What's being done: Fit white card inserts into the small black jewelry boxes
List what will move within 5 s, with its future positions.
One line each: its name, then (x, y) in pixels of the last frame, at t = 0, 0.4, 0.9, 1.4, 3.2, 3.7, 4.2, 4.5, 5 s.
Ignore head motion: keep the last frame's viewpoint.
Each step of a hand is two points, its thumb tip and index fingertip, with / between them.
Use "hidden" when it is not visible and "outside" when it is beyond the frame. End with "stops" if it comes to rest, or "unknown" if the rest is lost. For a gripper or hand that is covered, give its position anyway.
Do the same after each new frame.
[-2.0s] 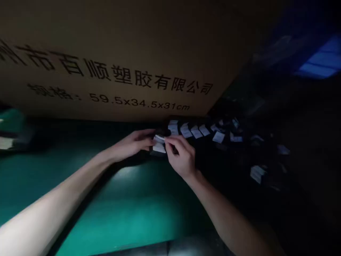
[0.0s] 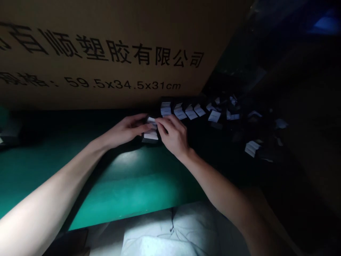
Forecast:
small black jewelry box: (151, 134) (150, 139) (155, 135) (159, 135) (164, 132) (163, 133) (163, 131) (163, 134) (186, 142)
small black jewelry box: (8, 135) (8, 135) (8, 135) (8, 135) (8, 135) (8, 135) (8, 135) (12, 137) (122, 127)
white card insert: (152, 122) (153, 127) (157, 129) (160, 128) hidden hidden hidden hidden hidden
right hand: (160, 122)/(154, 123) (155, 124)/(152, 117) (160, 121)/(158, 118) (163, 121)/(161, 119) (169, 127)/(158, 115) (175, 125)/(171, 122) (157, 138)/(159, 140) (159, 139)/(158, 141) (186, 143)/(184, 143)

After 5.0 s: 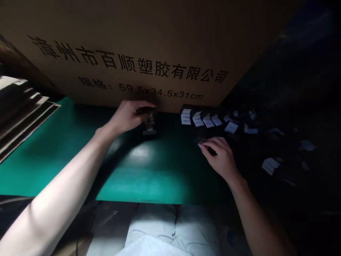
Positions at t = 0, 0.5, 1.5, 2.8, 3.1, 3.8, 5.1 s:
small black jewelry box: (203, 145) (220, 153) (221, 143) hidden hidden hidden hidden
small black jewelry box: (149, 124) (163, 132) (163, 133) (159, 126) (156, 123) (160, 125) (170, 129)
white card insert: hidden hidden hidden hidden hidden (179, 131) (170, 133)
left hand: (149, 113)/(155, 107) (162, 129)/(165, 113) (161, 129)/(166, 126) (160, 123)/(164, 116) (158, 118)/(160, 111) (162, 120)/(163, 115) (172, 138)/(177, 118)
right hand: (202, 146)/(200, 146) (218, 153)/(219, 152) (221, 143)/(218, 142) unknown

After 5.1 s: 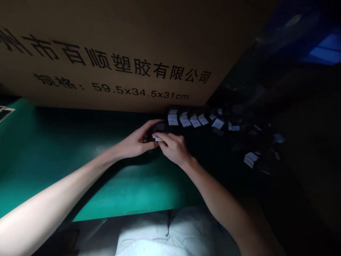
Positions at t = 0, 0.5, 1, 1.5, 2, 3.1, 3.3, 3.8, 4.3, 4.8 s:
small black jewelry box: (156, 133) (158, 132) (156, 131) (153, 126) (156, 127) (157, 128) (157, 129) (156, 132) stops
white card insert: (157, 137) (156, 135) (154, 135) (151, 128) (155, 128) (155, 128) (154, 129) (154, 131) stops
left hand: (159, 143)/(163, 121) (158, 136)/(160, 114) (154, 136)/(158, 116) (152, 129)/(153, 114) (154, 131)/(154, 113) (154, 132)/(157, 117) (153, 133)/(158, 119) (151, 133)/(156, 121) (151, 135)/(156, 121) (152, 136)/(155, 123)
right hand: (159, 138)/(152, 135) (159, 136)/(153, 133) (157, 137)/(152, 133) (156, 137)/(153, 133) (153, 138)/(154, 132) (155, 139)/(150, 129) (155, 139)/(152, 128) (155, 140)/(153, 129) (159, 139)/(152, 127) (162, 139)/(153, 126)

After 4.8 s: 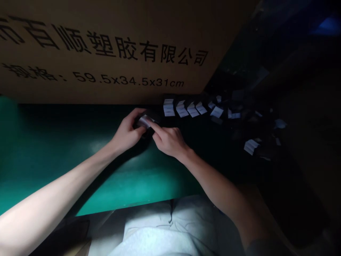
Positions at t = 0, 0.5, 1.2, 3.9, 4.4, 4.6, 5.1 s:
small black jewelry box: (148, 123) (148, 123) (149, 126) (151, 135) stops
white card insert: (145, 122) (146, 121) (148, 124) (151, 132) stops
right hand: (158, 132)/(147, 118) (157, 132)/(146, 119) (158, 132)/(148, 119) (157, 126)/(154, 122) stops

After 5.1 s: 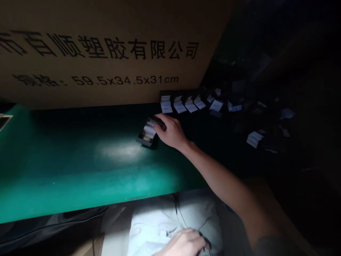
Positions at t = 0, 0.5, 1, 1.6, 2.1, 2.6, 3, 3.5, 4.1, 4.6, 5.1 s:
small black jewelry box: (149, 133) (153, 128) (154, 127) (155, 127) (152, 123) (149, 119) (151, 118) (152, 119) (146, 113) stops
white card insert: (150, 130) (153, 126) (155, 127) (155, 127) (153, 120) (151, 116) (152, 115) (153, 116) (146, 110) stops
white card insert: hidden hidden hidden hidden hidden hidden hidden (221, 84) (165, 107) (164, 110) (162, 112)
left hand: outside (122, 86)/(127, 80) (149, 111)/(150, 119) (152, 113)/(154, 121) (153, 119)/(155, 113) (149, 114)/(151, 108) (150, 114)/(152, 108) (150, 114)/(150, 107) (137, 98)/(150, 104) (138, 97)/(149, 103) (140, 96)/(151, 105)
right hand: (155, 123)/(151, 119) (158, 121)/(153, 114) (160, 118)/(155, 112) (162, 120)/(157, 110) (159, 116)/(158, 104) (195, 97)/(190, 95) (218, 96)/(214, 91) (219, 87)/(216, 81) (164, 115)/(166, 106) (166, 110)/(169, 112) (166, 110)/(163, 112)

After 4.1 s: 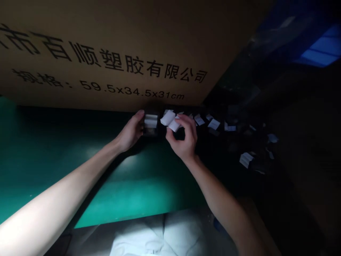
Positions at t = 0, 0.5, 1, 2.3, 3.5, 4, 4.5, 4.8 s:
small black jewelry box: (150, 124) (149, 125) (151, 126) (161, 131) (160, 133) (161, 135) (160, 135) (158, 137)
white card insert: (172, 122) (169, 124) (166, 126) (166, 123) (167, 125) (164, 126) (162, 127) (161, 128)
left hand: (145, 110)/(155, 116) (146, 108)/(154, 115) (148, 108)/(156, 117) (158, 124)/(161, 123) (161, 125)/(163, 127) (163, 130)/(163, 129) (161, 124)/(163, 128) (161, 125)/(162, 130)
right hand: (169, 130)/(173, 122) (172, 125)/(172, 126) (172, 125)/(167, 125) (170, 128)/(170, 128) (173, 129)/(166, 125) (171, 130)/(163, 125) stops

